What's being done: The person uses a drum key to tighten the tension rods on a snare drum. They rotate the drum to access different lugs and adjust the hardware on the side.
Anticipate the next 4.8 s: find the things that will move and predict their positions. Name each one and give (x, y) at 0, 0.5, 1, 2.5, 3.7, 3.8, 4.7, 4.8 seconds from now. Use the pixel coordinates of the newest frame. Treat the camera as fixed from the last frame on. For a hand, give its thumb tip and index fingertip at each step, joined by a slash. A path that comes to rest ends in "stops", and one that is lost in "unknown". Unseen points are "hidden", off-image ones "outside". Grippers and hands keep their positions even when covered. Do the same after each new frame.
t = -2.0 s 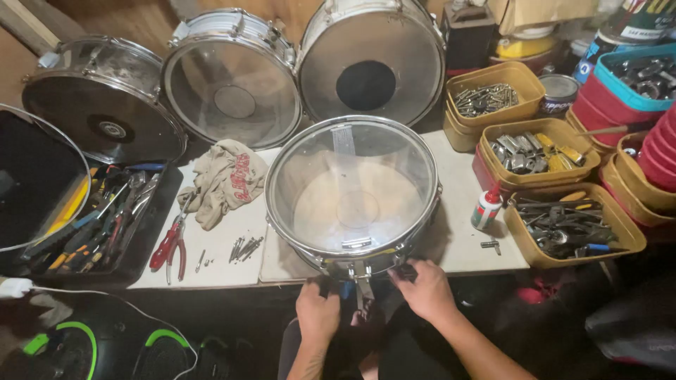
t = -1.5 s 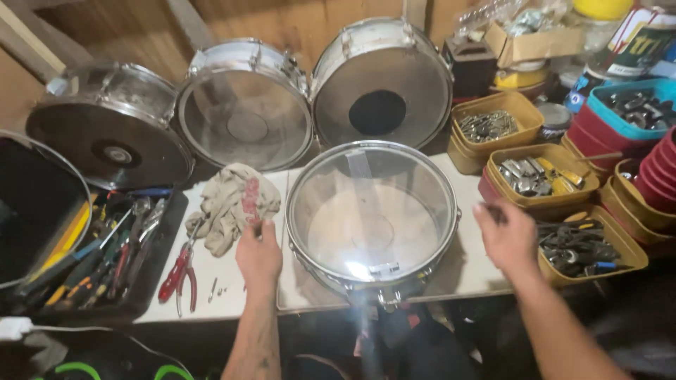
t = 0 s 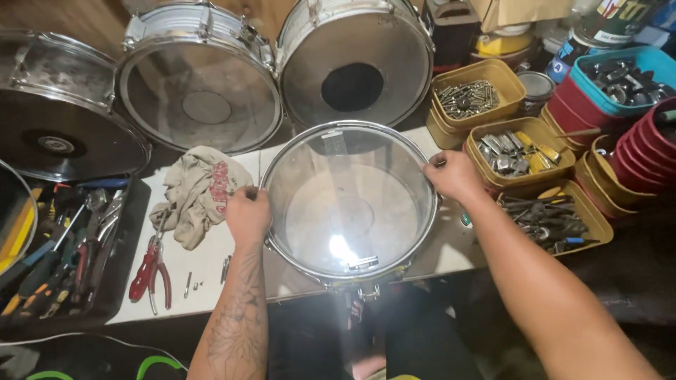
chrome snare drum with clear head: (350, 205) (350, 205) (350, 205) (356, 214) (345, 244) (348, 248) (337, 258) (338, 260)
left hand: (262, 191)/(257, 191) (259, 192)/(258, 190) (259, 188)/(258, 191) (335, 293)/(333, 296) (265, 282)/(275, 293) (261, 282)/(269, 300) (232, 299)/(230, 327) (230, 301)/(224, 335)
right hand: (425, 165)/(429, 165) (427, 169)/(430, 169) (424, 170)/(430, 167) (414, 267)/(425, 264) (353, 322)/(348, 316) (348, 328)/(343, 323) (340, 330)/(331, 336) (335, 330)/(332, 336)

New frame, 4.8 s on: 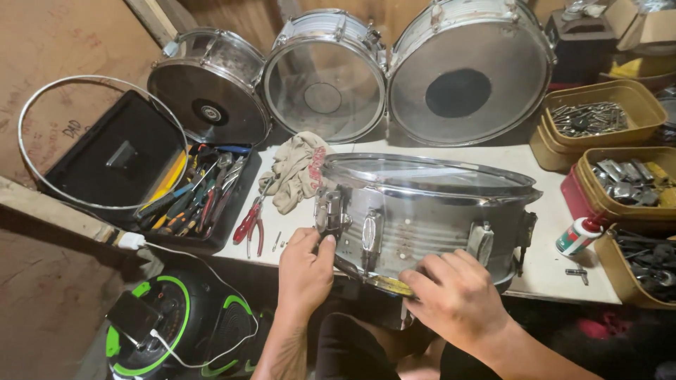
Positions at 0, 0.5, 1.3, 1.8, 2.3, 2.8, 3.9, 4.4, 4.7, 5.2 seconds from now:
red-handled pliers: (256, 227) (256, 227) (256, 227) (256, 227) (256, 227) (254, 224) (221, 262) (231, 265) (238, 267) (249, 270)
left hand: (328, 237)/(318, 262) (327, 236)/(326, 247) (328, 235)/(327, 242) (281, 222)/(277, 214) (268, 253)/(261, 251) (261, 242)/(250, 240) (180, 245)/(181, 242) (339, 321)/(340, 326) unknown
right hand: (412, 281)/(410, 280) (413, 279)/(410, 281) (412, 282)/(410, 280) (422, 281)/(426, 280) (409, 283)/(414, 281) (400, 272)/(409, 267) (404, 268)/(408, 254) (385, 270)/(394, 254) (373, 270)/(386, 247) (362, 290)/(363, 263)

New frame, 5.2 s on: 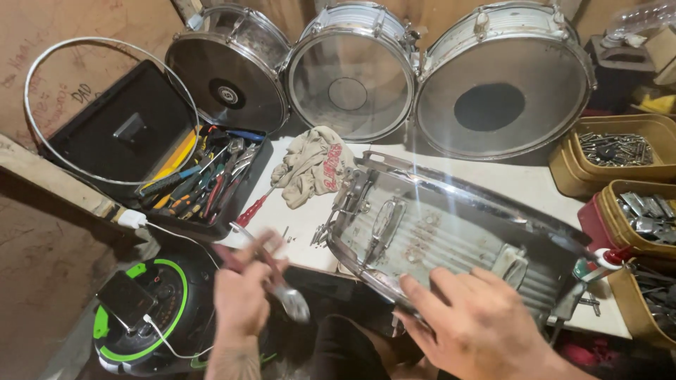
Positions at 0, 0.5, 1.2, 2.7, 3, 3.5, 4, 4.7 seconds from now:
chrome snare drum with clear head: (456, 239) (458, 239) (463, 238) (467, 235) stops
red-handled pliers: (264, 270) (270, 197) (287, 192) (297, 182) (292, 174) (292, 169) (296, 164) (290, 163)
left hand: (270, 272)/(273, 236) (261, 180)/(244, 155) (265, 161)/(261, 143) (268, 146)/(278, 141) (253, 154)/(264, 131) (247, 155)/(257, 111) (256, 149)/(249, 115) (242, 142)/(247, 107)
right hand: (399, 310)/(404, 282) (395, 308)/(400, 279) (399, 302)/(404, 272) (402, 295)/(408, 269) stops

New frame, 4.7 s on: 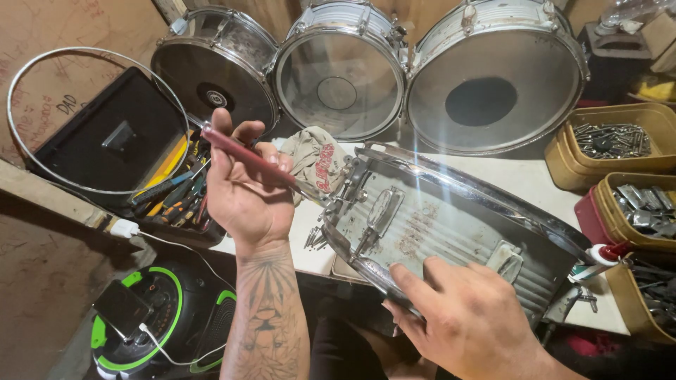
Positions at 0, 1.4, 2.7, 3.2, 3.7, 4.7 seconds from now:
red-handled pliers: (268, 169) (277, 179) (280, 171) (279, 179) (278, 181) (275, 188)
left hand: (218, 149)/(223, 112) (220, 160)/(249, 142) (263, 137)/(259, 139) (273, 158)/(252, 150) (266, 155)/(260, 162) (264, 168)/(249, 163)

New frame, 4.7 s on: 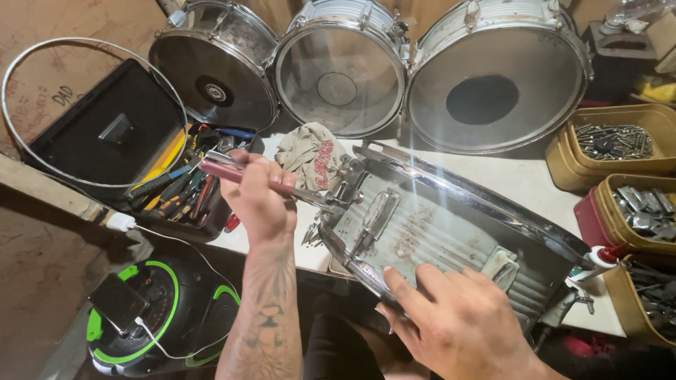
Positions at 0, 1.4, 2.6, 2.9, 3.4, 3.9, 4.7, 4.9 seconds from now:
left hand: (264, 165)/(249, 160) (264, 163)/(246, 163) (258, 152)/(256, 162) (260, 165)/(247, 166) (257, 153)/(254, 164) (263, 165)/(240, 161) (261, 161)/(242, 153) (252, 152)/(250, 161)

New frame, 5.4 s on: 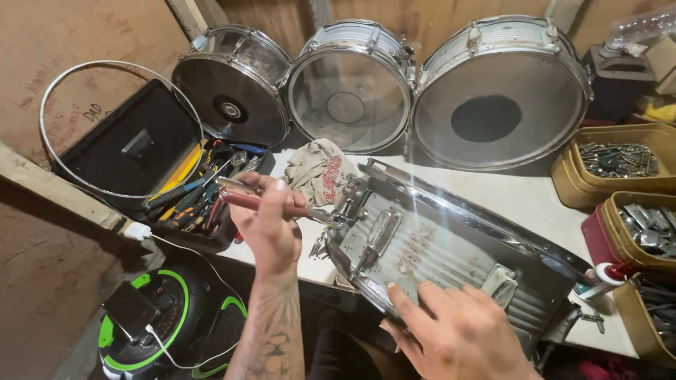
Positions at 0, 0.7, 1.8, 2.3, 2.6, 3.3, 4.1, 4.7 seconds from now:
chrome snare drum with clear head: (456, 254) (460, 264) (464, 266) (466, 266) (465, 268) (469, 273) stops
red-handled pliers: (285, 209) (283, 232) (287, 228) (284, 243) (287, 230) (286, 233) (287, 229) (282, 241)
left hand: (277, 181)/(258, 176) (270, 208)/(250, 198) (256, 198)/(263, 201) (269, 222)/(246, 214) (258, 202)/(264, 208) (253, 205)/(262, 210) (256, 200)/(263, 202) (258, 215)/(250, 210)
right hand: (386, 324)/(395, 290) (393, 332)/(402, 306) (399, 340)/(405, 315) stops

